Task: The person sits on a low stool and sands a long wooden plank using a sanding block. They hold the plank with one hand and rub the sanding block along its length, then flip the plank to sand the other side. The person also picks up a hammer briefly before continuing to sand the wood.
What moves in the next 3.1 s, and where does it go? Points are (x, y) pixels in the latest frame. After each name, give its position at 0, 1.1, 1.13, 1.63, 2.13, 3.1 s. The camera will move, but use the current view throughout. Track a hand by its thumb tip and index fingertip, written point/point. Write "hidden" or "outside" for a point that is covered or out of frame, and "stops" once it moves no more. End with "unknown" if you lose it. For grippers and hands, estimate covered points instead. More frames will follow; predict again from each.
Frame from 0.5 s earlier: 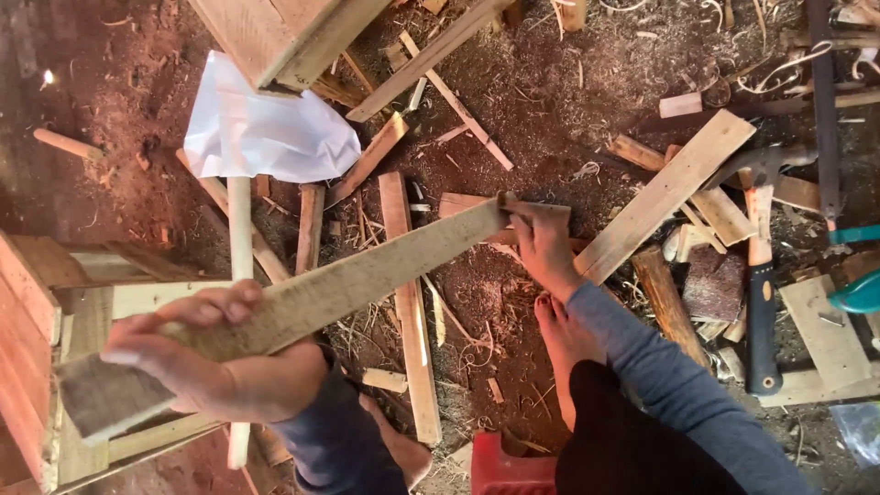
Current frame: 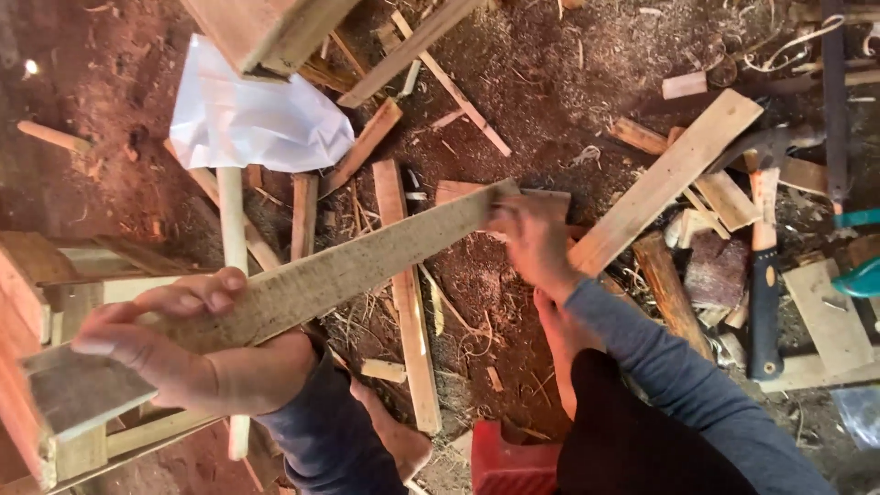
long wooden plank: (282, 298) (304, 330) (305, 327) (299, 331) (303, 313) (345, 341)
small sanding block: (514, 205) (505, 208) (517, 204) (510, 203) (541, 203) (565, 267)
left hand: (96, 339)/(146, 315) (147, 385)/(208, 364) (145, 388)/(200, 364) (161, 373)/(150, 364) (145, 374)/(169, 329) (442, 244)/(446, 247)
right hand: (500, 217)/(492, 212) (486, 220)/(479, 203) (501, 211)/(494, 195) (493, 221)/(485, 204) (527, 215)/(521, 200) (585, 258)/(577, 254)

